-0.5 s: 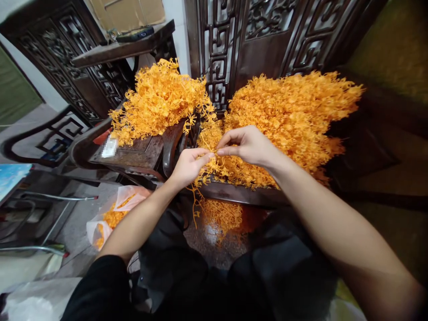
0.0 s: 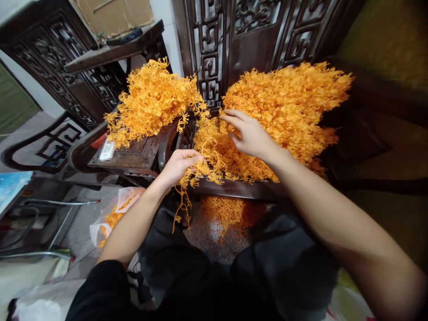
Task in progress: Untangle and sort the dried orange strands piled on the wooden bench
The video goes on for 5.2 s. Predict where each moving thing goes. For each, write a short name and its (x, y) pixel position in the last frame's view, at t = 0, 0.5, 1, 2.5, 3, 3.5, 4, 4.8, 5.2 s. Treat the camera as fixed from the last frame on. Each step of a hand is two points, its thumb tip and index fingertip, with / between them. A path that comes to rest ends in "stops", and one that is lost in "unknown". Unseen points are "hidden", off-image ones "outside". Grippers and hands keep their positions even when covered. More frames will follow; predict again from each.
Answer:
orange branching sprig: (191, 180) (190, 186) (215, 179) (200, 164) (199, 170) (192, 167) (200, 173) (216, 164) (213, 171)
left hand: (206, 158)/(205, 163) (208, 165)/(210, 166) (222, 154)/(224, 158) unknown
right hand: (227, 136)/(214, 123) (251, 188)/(246, 193) (223, 177)/(221, 153) (210, 127)/(207, 140) (219, 125)/(230, 135) (258, 93)/(249, 111) (270, 81)/(247, 103) (208, 135)/(219, 140) (255, 90)/(248, 111)

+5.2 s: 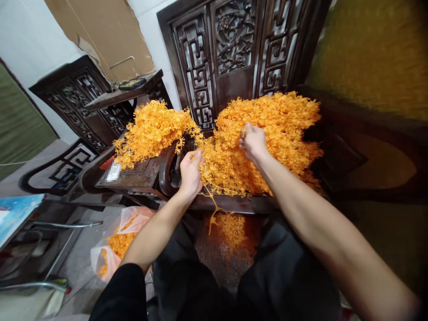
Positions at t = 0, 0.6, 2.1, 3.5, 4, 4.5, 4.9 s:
orange branching sprig: (207, 187) (203, 177) (198, 178) (205, 205) (204, 190) (203, 183) (206, 171)
left hand: (202, 148)/(201, 153) (197, 144)/(196, 149) (185, 141)/(187, 146) (190, 161)/(189, 167) (193, 161)/(194, 165) (185, 151)/(186, 155) (182, 146)/(184, 149)
right hand: (237, 118)/(235, 134) (199, 147)/(200, 155) (214, 149)/(220, 155) (214, 143)/(214, 142) (219, 133)/(215, 128) (222, 147)/(215, 145) (219, 156)/(222, 152)

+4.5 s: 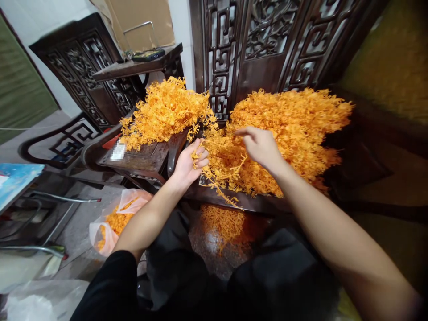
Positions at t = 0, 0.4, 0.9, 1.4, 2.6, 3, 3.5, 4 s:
orange branching sprig: (215, 175) (220, 163) (222, 161) (220, 164) (223, 167) (220, 165) (224, 179) (222, 171)
left hand: (200, 138)/(202, 143) (198, 133)/(201, 136) (200, 131)/(203, 136) (200, 132)/(202, 138) (195, 132)/(199, 137) (204, 130)/(206, 137) (208, 130)/(212, 137) (204, 131)/(207, 137)
right hand: (239, 140)/(232, 136) (238, 148)/(240, 145) (271, 150)/(257, 153) (296, 108)/(290, 122) (242, 139)/(242, 143) (234, 160)/(232, 163) (219, 176)/(216, 175) (224, 155)/(223, 167)

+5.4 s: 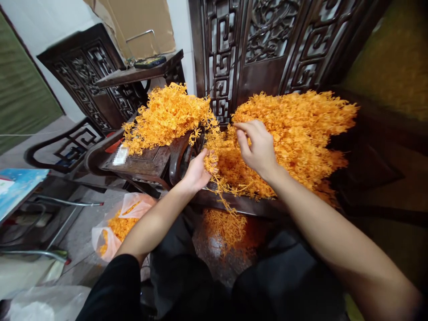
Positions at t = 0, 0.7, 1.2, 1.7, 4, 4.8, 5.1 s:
orange branching sprig: (217, 178) (233, 181) (227, 176) (217, 173) (210, 184) (222, 163) (224, 165)
left hand: (208, 147)/(214, 152) (238, 145)/(235, 155) (219, 136)/(219, 147) unknown
right hand: (233, 139)/(226, 129) (240, 160)/(241, 160) (249, 140)/(251, 136) (215, 149)/(218, 153) (287, 118)/(282, 131) (227, 141)/(225, 145) (220, 147)/(221, 144)

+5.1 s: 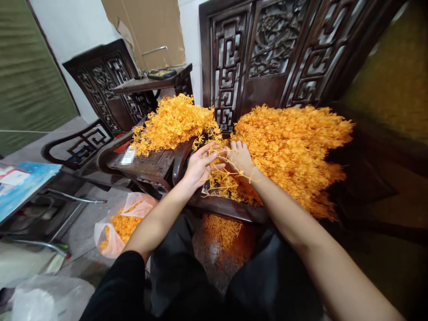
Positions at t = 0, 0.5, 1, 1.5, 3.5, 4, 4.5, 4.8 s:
orange branching sprig: (224, 169) (237, 205) (243, 257) hidden hidden hidden hidden hidden
orange branching sprig: hidden hidden hidden hidden (191, 25) (237, 175) (228, 182) (236, 194)
left hand: (218, 152)/(215, 143) (238, 196)/(237, 187) (256, 251)/(263, 250) (193, 122)/(197, 124) (168, 149)/(152, 126) (242, 167)/(237, 151) (240, 160)/(233, 157) (249, 167)/(240, 161)
right hand: (221, 153)/(223, 150) (261, 146)/(254, 140) (279, 157)/(274, 152) (250, 152)/(247, 148) outside (260, 168)/(255, 161) (241, 188)/(234, 182) (243, 178)/(242, 159)

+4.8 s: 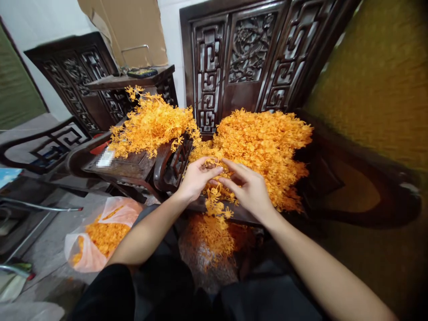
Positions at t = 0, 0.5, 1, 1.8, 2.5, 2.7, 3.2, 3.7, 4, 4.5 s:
orange branching sprig: (215, 194) (210, 201) (207, 208) (208, 199) (206, 210) (203, 213) (196, 210) (215, 199) (213, 189) (213, 190)
left hand: (226, 168)/(219, 163) (225, 171)/(217, 173) (228, 176)/(219, 179) (222, 171)/(221, 182) (224, 189)/(222, 196) (221, 188)/(220, 194) (219, 176)/(219, 184) (213, 166)/(211, 169) (211, 164)/(210, 165) (212, 168)/(210, 169)
right hand: (221, 178)/(220, 160) (217, 181)/(215, 165) (223, 179)/(217, 179) (229, 173)/(226, 165) (255, 144)/(256, 155) (241, 158)/(235, 160) (270, 142)/(268, 148) (215, 199)/(211, 200) (218, 195)/(209, 185) (207, 202)/(206, 205)

